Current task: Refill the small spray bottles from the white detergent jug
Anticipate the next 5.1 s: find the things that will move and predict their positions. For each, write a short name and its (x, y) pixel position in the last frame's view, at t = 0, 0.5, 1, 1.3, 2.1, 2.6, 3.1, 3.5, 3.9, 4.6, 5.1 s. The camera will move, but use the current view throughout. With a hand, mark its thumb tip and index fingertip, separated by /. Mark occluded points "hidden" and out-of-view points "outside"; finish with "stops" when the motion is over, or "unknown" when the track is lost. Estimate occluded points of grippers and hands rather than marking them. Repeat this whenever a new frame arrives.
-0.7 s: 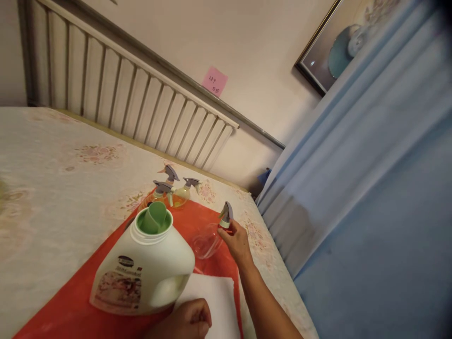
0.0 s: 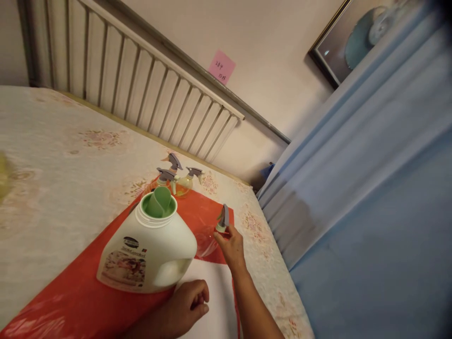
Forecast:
clear pink spray bottle: (206, 242) (206, 244) (213, 246) (216, 267) (220, 284) (220, 282) (221, 283) (220, 283) (221, 283) (223, 293) (220, 281)
grey and green trigger spray head: (223, 218) (223, 222) (237, 224) (248, 238) (257, 258) (288, 259) (300, 261) (310, 262) (307, 240) hidden hidden
left hand: (204, 308)/(205, 306) (204, 307)/(205, 304) (208, 289)/(207, 276) (197, 274)/(209, 265) (203, 287)/(210, 269) (203, 281)/(210, 268) (204, 284)/(211, 268) (202, 282)/(211, 268) (201, 283)/(210, 271) (201, 289)/(216, 273) (201, 277)/(213, 274)
right hand: (216, 232)/(217, 228) (216, 235)/(216, 229) (227, 240)/(228, 234) (237, 259)/(236, 249) (247, 273)/(245, 263) (275, 269)/(277, 258) (284, 271)/(287, 261) (295, 269)/(297, 261) (295, 240)/(294, 240) (197, 247)/(196, 236) (244, 267)/(237, 260)

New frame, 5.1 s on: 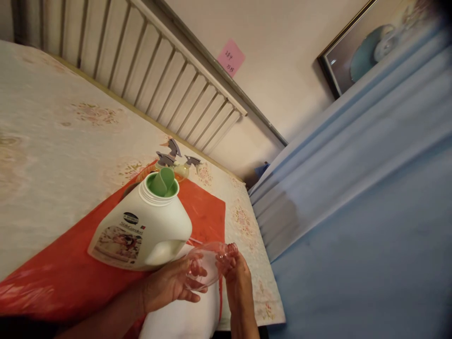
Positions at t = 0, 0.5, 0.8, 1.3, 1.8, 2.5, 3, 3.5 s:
clear pink spray bottle: (210, 264) (207, 268) (207, 272) (203, 273) (202, 273) (200, 276) stops
left hand: (192, 259)/(203, 257) (192, 266)/(205, 251) (196, 276)/(205, 254) (200, 292)/(203, 255) (199, 286)/(202, 256) (193, 287)/(204, 255) (190, 282)/(202, 251) (195, 287)/(205, 255)
right hand: (234, 253)/(226, 247) (204, 277)/(213, 252) (202, 280)/(213, 254) (199, 283)/(210, 254) (199, 281)/(209, 252) (196, 285)/(203, 255) (197, 284)/(206, 250) (197, 290)/(207, 255)

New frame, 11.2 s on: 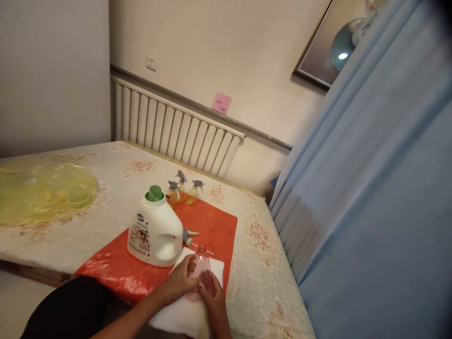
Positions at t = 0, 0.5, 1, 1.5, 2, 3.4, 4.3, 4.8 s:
clear pink spray bottle: (198, 273) (195, 271) (154, 286) (134, 277) (138, 277) (137, 283) (138, 282) (144, 264)
white detergent jug with green spout: (155, 230) (155, 230) (155, 230) (155, 230) (155, 230) (138, 225) (195, 240) (204, 272)
left hand: (195, 280)/(198, 263) (193, 285)/(194, 257) (153, 297)/(153, 264) (135, 286)/(125, 261) (137, 288)/(131, 260) (136, 300)/(132, 266) (135, 297)/(133, 266) (143, 276)/(136, 251)
right hand: (201, 287)/(206, 270) (202, 285)/(205, 271) (207, 285)/(207, 276) (204, 285)/(206, 278) (202, 286)/(205, 279) (151, 225)/(155, 223) (205, 236)/(212, 235) (214, 265)/(219, 263)

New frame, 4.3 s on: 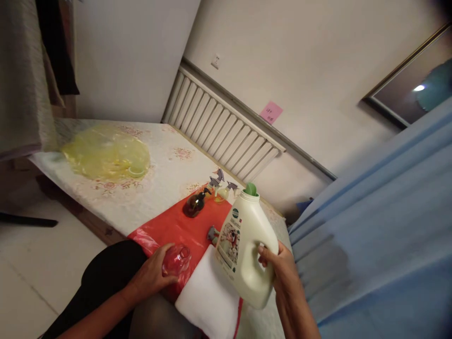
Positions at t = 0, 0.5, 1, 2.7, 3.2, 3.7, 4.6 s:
clear pink spray bottle: (177, 262) (184, 248) (205, 233) hidden (203, 229) stops
white detergent jug with green spout: (246, 248) (249, 282) (250, 277) (237, 260) (238, 259) stops
left hand: (172, 274)/(175, 246) (182, 258)/(179, 233) (202, 243)/(205, 221) unknown
right hand: (258, 248)/(262, 248) (263, 281)/(263, 279) (265, 287)/(264, 287) (251, 251)/(250, 260) (251, 250)/(246, 250) (250, 248)/(246, 247) (251, 248)/(247, 246)

